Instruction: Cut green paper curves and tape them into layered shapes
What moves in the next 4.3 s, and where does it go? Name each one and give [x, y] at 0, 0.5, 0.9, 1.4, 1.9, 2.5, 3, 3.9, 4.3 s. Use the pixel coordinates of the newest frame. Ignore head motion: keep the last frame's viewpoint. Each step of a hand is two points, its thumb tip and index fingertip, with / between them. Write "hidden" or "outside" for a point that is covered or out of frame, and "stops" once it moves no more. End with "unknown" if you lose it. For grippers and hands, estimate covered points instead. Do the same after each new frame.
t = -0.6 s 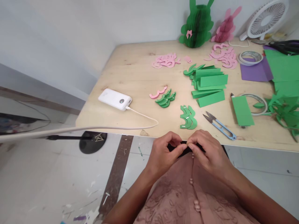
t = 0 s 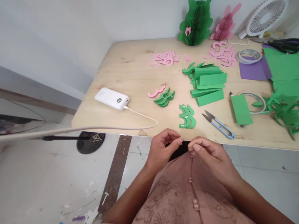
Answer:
thin white tape roll: [251, 103] [251, 103] [251, 103] [251, 103] [251, 103] [251, 103] [255, 102] [234, 120] [216, 149]
small green paper scrap: [257, 104] [257, 104] [257, 104] [257, 104] [257, 104] [257, 104] hidden hidden [235, 143]
left hand: [183, 140]/[180, 139] [182, 140]/[182, 137] [180, 132]/[183, 129] [182, 128]/[182, 127] [177, 128]/[178, 129] [180, 132]/[184, 129] [196, 135]/[201, 136] [208, 146]/[221, 137] [212, 168]/[214, 168]
right hand: [193, 145]/[189, 149] [192, 143]/[195, 149] [196, 142]/[199, 157] [191, 149]/[187, 148] [211, 145]/[211, 158] [273, 118]/[270, 115] [253, 114]/[251, 112] [237, 142]/[230, 139] [241, 153]/[231, 143]

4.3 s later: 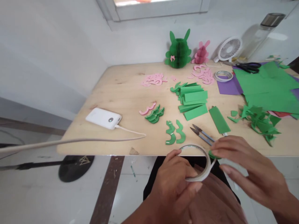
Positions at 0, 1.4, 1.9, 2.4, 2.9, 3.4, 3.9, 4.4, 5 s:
blue thread snips: [203, 136] [203, 135] [204, 135] [221, 162] [224, 157] [232, 138] [287, 125] [229, 154] [237, 157]
thin white tape roll: [194, 163] [177, 164] [173, 166] [182, 164] [190, 170] [188, 164] [201, 171] [206, 168] [211, 172]
small green paper scrap: [214, 155] [190, 148] [187, 147] [195, 145] [201, 149] [214, 139] hidden hidden hidden
left hand: [198, 183]/[200, 182] [174, 171]/[181, 153] [168, 170]/[176, 151] [179, 171]/[185, 151] [187, 178]/[190, 157] [180, 170]/[186, 152] [192, 177]/[196, 157] [205, 180]/[205, 155] [209, 177]/[206, 154]
right hand: [221, 164]/[212, 155] [202, 136]/[199, 129] [204, 136]/[201, 133] [217, 155]/[212, 155] [207, 151]/[205, 141] [219, 137]/[218, 136] [267, 124]/[264, 124] [215, 150]/[207, 148] [217, 156]/[215, 160]

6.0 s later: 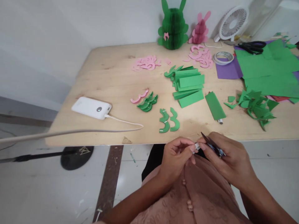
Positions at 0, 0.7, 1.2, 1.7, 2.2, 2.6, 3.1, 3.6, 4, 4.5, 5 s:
blue thread snips: [214, 146] [216, 140] [214, 151] [212, 153] stops
thin white tape roll: [194, 150] [196, 144] [196, 147] [198, 147] stops
right hand: [202, 145]/[199, 149] [211, 142]/[202, 138] [205, 152]/[205, 156] [203, 153]/[201, 160] [203, 153]/[201, 160] [204, 153]/[201, 159] [203, 152]/[203, 161] [203, 152]/[203, 160] [202, 154]/[204, 159] [202, 154]/[202, 161] [202, 154]/[200, 159]

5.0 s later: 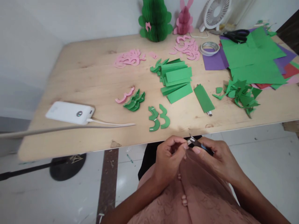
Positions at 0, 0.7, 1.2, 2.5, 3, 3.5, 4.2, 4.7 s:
blue thread snips: [203, 146] [203, 146] [203, 147] [292, 138] [276, 138] [214, 134] [191, 134] [179, 131]
thin white tape roll: [188, 144] [188, 144] [188, 145] [227, 113] [233, 109] [230, 112] stops
left hand: [187, 144]/[188, 147] [187, 144]/[187, 147] [187, 145]/[188, 148] [240, 125]/[247, 124] [238, 120]/[240, 119] [197, 129]/[200, 129] [155, 131]/[156, 127] [152, 130]/[155, 126]
right hand: [193, 149]/[192, 153] [193, 148]/[194, 155] [194, 149]/[198, 156] [270, 139]/[267, 137] [258, 142]/[255, 138] [206, 136]/[205, 138] [180, 137]/[187, 142] [169, 134]/[177, 139]

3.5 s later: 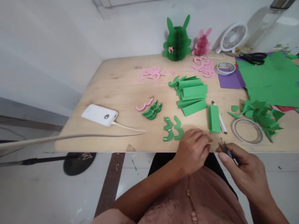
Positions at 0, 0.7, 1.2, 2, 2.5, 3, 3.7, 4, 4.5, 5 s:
blue thread snips: [229, 153] [204, 150] [192, 145] [188, 140] [186, 130] [186, 128] [186, 128] [186, 129] [186, 132] [184, 136]
left hand: [211, 145]/[214, 146] [169, 142]/[171, 137] [166, 140]/[169, 137] [166, 139]/[168, 138] [165, 131]/[167, 127] [170, 124]/[169, 124] [165, 126]/[168, 124] [165, 126]/[168, 123] [171, 123]/[173, 123] [173, 128]/[176, 128]
right hand: [220, 154]/[219, 156] [194, 151]/[199, 158] [182, 147]/[189, 153] [179, 141]/[186, 148] [177, 131]/[181, 135] [177, 129]/[183, 135] [178, 129]/[182, 133] [178, 129]/[181, 133] [179, 134]/[185, 136] [180, 138]/[185, 138]

